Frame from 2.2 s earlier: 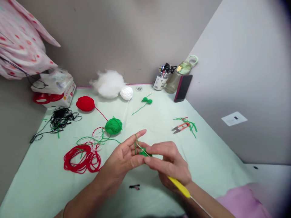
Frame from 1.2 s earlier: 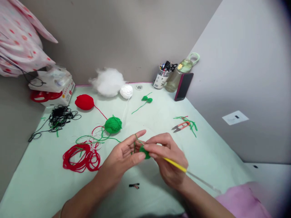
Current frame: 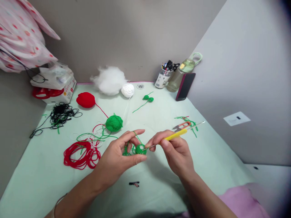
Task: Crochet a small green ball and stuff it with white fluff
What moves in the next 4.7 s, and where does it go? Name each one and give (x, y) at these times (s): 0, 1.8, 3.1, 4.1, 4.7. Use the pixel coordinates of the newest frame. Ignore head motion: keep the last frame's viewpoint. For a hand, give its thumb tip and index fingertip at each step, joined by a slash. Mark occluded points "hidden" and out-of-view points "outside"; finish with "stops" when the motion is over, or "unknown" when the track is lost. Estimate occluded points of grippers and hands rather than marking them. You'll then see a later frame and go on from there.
yellow-handled crochet hook: (175, 135) (166, 188) (180, 139) (182, 137) (175, 138)
left hand: (147, 154)/(144, 131) (145, 144)/(140, 129) (147, 154)/(149, 134) (144, 147)/(149, 131) (148, 156)/(145, 130)
right hand: (161, 141)/(153, 144) (148, 155)/(139, 157) (167, 141)/(161, 144) (170, 139)/(163, 140) (160, 141)/(152, 142)

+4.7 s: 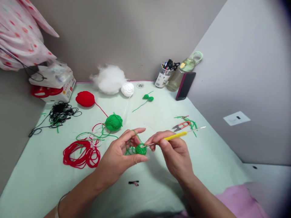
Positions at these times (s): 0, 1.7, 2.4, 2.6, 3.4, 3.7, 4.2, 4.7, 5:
yellow-handled crochet hook: (175, 137) hidden (185, 157) (174, 137) (179, 138) (175, 147) (176, 135) (181, 153) (161, 183)
small green crocheted ball: (141, 150) (146, 146) (141, 152) (141, 152) (138, 152) (145, 151) (144, 148) (142, 148) (145, 149)
left hand: (148, 156)/(144, 129) (143, 142)/(149, 131) (144, 148)/(149, 131) (143, 149)/(146, 130) (139, 145)/(149, 135) (146, 149)/(150, 133) (147, 149)/(147, 131) (147, 148)/(146, 132) (149, 149)/(144, 131)

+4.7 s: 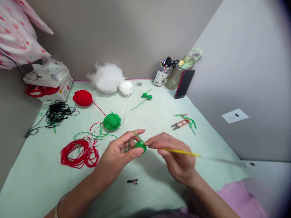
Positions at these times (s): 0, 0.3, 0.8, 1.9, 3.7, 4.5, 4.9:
yellow-handled crochet hook: (179, 152) (159, 182) (187, 164) (183, 142) (169, 190) (178, 154) (185, 149)
small green crocheted ball: (140, 147) (143, 148) (141, 149) (142, 150) (146, 152) (145, 152) (142, 149)
right hand: (159, 150)/(149, 150) (146, 156)/(137, 159) (162, 156)/(154, 151) (167, 141)/(161, 140) (151, 157)/(143, 160) (156, 148)/(148, 148) (162, 145)/(155, 142)

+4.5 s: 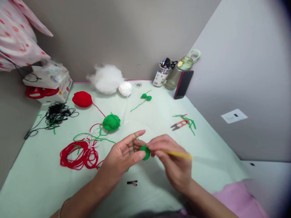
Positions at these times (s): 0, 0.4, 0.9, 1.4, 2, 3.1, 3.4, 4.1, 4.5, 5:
yellow-handled crochet hook: (176, 154) (183, 149) (178, 138) (172, 150) (171, 135) (160, 189) (180, 193) (170, 136) (182, 166) (180, 139)
small green crocheted ball: (145, 153) (141, 150) (144, 154) (144, 154) (138, 151) (145, 153) (144, 157) (143, 154) (147, 153) (145, 154)
left hand: (147, 150)/(145, 131) (141, 144)/(148, 132) (145, 149)/(149, 135) (147, 155)/(142, 125) (147, 153)/(142, 129) (149, 155)/(144, 130) (151, 159)/(151, 136) (151, 155)/(143, 132) (147, 151)/(146, 131) (147, 154)/(147, 134)
right hand: (155, 149)/(147, 148) (160, 145)/(154, 143) (165, 141)/(158, 143) (152, 151)/(145, 148) (158, 141)/(152, 143) (147, 162)/(136, 171) (151, 163)/(144, 161) (161, 141)/(155, 146) (155, 153)/(150, 149) (165, 143)/(158, 143)

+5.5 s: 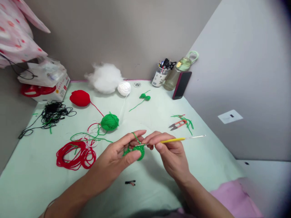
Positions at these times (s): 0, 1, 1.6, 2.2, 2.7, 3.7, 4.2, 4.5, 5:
yellow-handled crochet hook: (172, 140) (175, 138) (172, 137) (181, 147) (187, 170) (185, 153) (175, 187) (183, 161) (185, 138)
small green crocheted ball: (139, 153) (138, 153) (141, 152) (139, 149) (142, 149) (142, 148) (143, 150) (142, 149) (140, 147)
left hand: (143, 151)/(144, 131) (145, 156)/(144, 133) (144, 155)/(139, 125) (140, 147)/(139, 126) (141, 145)/(139, 126) (143, 146)/(141, 128) (144, 146)/(143, 129) (145, 148)/(141, 129) (142, 145)/(140, 129)
right hand: (156, 143)/(151, 144) (161, 142)/(152, 145) (159, 142)/(153, 144) (161, 147)/(152, 150) (159, 156)/(150, 153) (164, 149)/(155, 148) (153, 160)/(145, 157) (161, 154)/(153, 151) (170, 139)/(163, 139)

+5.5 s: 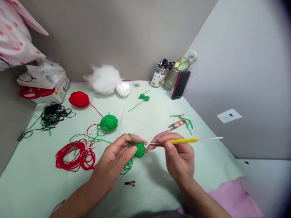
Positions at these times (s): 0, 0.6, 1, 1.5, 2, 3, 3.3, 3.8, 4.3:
yellow-handled crochet hook: (183, 141) (181, 141) (181, 144) (179, 149) (172, 135) (179, 143) (180, 147) (182, 163) (185, 167)
left hand: (138, 143)/(143, 142) (138, 144)/(143, 142) (139, 146)/(144, 143) (142, 146)/(144, 140) (143, 149)/(141, 129) (143, 148)/(143, 135) (142, 148)/(142, 135) (143, 147)/(144, 132) (143, 146)/(145, 132)
right hand: (166, 142)/(159, 142) (164, 141)/(158, 141) (163, 143)/(157, 143) (158, 146)/(152, 145) (161, 136)/(154, 140) (161, 146)/(152, 148) (161, 146)/(154, 147) (156, 154)/(149, 152) (159, 155)/(152, 153)

